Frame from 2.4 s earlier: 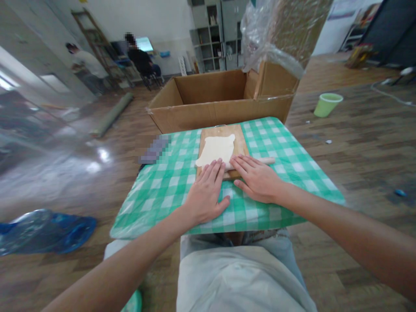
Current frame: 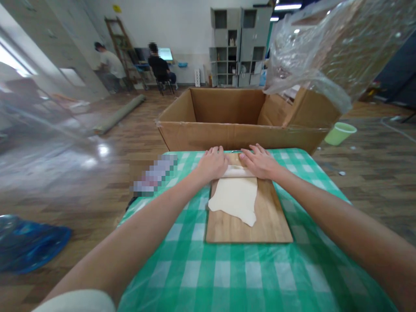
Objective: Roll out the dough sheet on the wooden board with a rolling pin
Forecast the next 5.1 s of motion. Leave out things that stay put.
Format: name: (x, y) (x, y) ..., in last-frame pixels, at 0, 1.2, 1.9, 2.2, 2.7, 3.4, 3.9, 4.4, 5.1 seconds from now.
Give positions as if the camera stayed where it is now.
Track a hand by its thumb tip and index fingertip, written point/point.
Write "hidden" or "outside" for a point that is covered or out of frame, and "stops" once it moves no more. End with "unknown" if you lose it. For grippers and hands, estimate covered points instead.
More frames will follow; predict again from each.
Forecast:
wooden rolling pin: (237, 172) (239, 168) (238, 163) (241, 169) (243, 188) (242, 175) (239, 168) (239, 163) (238, 162)
left hand: (228, 158)/(224, 150) (229, 156)/(223, 152) (224, 145)/(220, 145) (231, 159)/(227, 159) (242, 205)/(237, 181) (238, 173)/(233, 160) (232, 157)/(228, 146) (230, 152)/(228, 148) (228, 148)/(228, 149)
right hand: (242, 158)/(242, 152) (241, 154)/(244, 154) (239, 138)/(246, 147) (240, 157)/(238, 153) (248, 195)/(252, 173) (242, 170)/(246, 157) (237, 155)/(241, 146) (239, 147)/(238, 146) (240, 143)/(238, 142)

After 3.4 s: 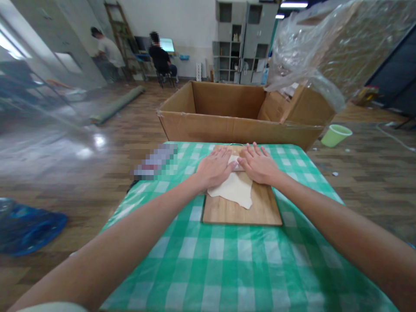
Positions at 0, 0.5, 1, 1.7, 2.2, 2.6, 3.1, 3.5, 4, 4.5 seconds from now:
wooden rolling pin: (239, 166) (236, 160) (237, 156) (236, 155) (235, 159) (237, 171) (243, 177) (234, 164) (230, 156) (232, 152)
left hand: (235, 163)/(231, 151) (231, 149)/(227, 139) (229, 144)/(226, 141) (227, 141)/(227, 143) (230, 149)/(227, 144) (236, 171)/(230, 158) (239, 196)/(231, 171) (231, 154)/(227, 145) (225, 146)/(229, 139) (225, 142)/(224, 143)
right hand: (239, 160)/(243, 150) (235, 147)/(240, 140) (238, 140)/(236, 139) (238, 137)/(237, 135) (234, 148)/(236, 144) (239, 164)/(239, 159) (243, 186)/(242, 167) (233, 156)/(234, 147) (230, 146)/(232, 141) (230, 140)/(228, 140)

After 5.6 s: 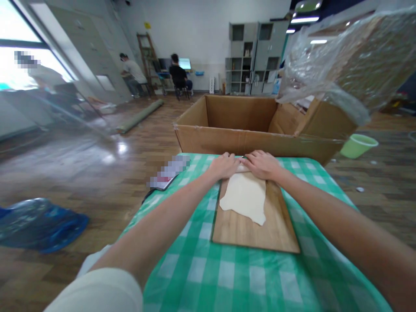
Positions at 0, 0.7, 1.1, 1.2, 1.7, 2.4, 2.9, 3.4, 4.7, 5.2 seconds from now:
wooden rolling pin: (242, 169) (253, 189) (255, 191) (253, 188) (248, 171) (249, 166) (247, 166) (250, 177) (249, 173) (252, 177)
left hand: (238, 163)/(238, 162) (245, 195)/(241, 178) (244, 197)/(241, 179) (243, 188)/(241, 174) (244, 162)/(244, 157) (244, 154)/(244, 153) (243, 156)/(242, 157) (246, 173)/(239, 161) (252, 163)/(241, 155) (251, 170)/(242, 159)
right hand: (243, 162)/(247, 158) (251, 212)/(257, 183) (252, 213)/(257, 184) (251, 201)/(256, 177) (251, 163)/(252, 156) (251, 158)/(247, 157) (251, 160)/(250, 159) (250, 181)/(256, 168) (249, 171)/(251, 161) (248, 177)/(254, 165)

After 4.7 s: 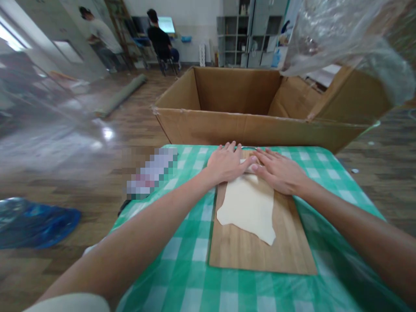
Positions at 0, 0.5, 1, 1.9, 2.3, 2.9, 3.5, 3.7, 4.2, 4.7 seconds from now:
wooden rolling pin: (251, 170) (255, 175) (259, 203) (263, 207) (335, 216) (333, 222) (318, 199) (308, 189) (323, 195) (258, 211)
pale dough sheet: (248, 201) (248, 201) (248, 201) (248, 201) hidden hidden (271, 253) (274, 257) (259, 231) (260, 210)
left hand: (255, 159)/(240, 146) (254, 167)/(242, 151) (249, 221)/(239, 185) (235, 175)/(230, 163) unknown
right hand: (252, 168)/(253, 154) (251, 178)/(257, 159) (252, 245)/(265, 196) (300, 223)/(297, 220) (369, 256)/(356, 247) (371, 270)/(352, 258) (330, 239)/(323, 242) (321, 228)/(320, 227) (343, 238)/(340, 239) (288, 230)/(293, 226)

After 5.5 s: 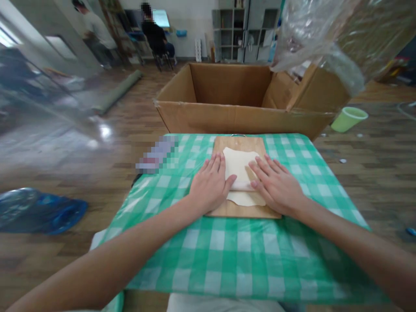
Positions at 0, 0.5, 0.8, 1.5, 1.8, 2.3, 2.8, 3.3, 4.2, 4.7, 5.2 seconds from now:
wooden rolling pin: (241, 186) (241, 172) (242, 172) (244, 193) (244, 193) (244, 170) (243, 170) (244, 192) (237, 162) (233, 164) (240, 168)
left hand: (234, 177)/(226, 158) (237, 154)/(231, 143) (237, 155)/(230, 141) (239, 201)/(228, 175) (243, 201)/(228, 171) (240, 152)/(227, 137) (241, 154)/(227, 140) (244, 200)/(229, 169) (231, 141)/(231, 132) unknown
right hand: (252, 184)/(250, 166) (251, 161)/(249, 151) unknown

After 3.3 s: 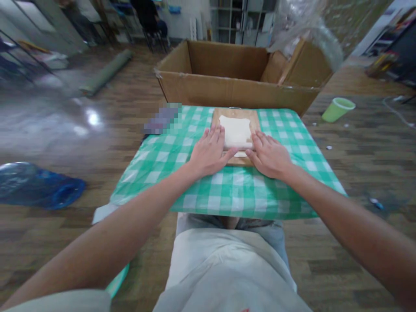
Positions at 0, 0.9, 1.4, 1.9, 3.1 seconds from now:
wooden rolling pin: (237, 146) (232, 130) (229, 133) (234, 132) (238, 126)
left hand: (236, 149)/(225, 128) (227, 110)/(227, 104) unknown
right hand: (247, 151)/(252, 135) (240, 111)/(242, 108) (238, 121)/(236, 120) (240, 123)/(241, 119) unknown

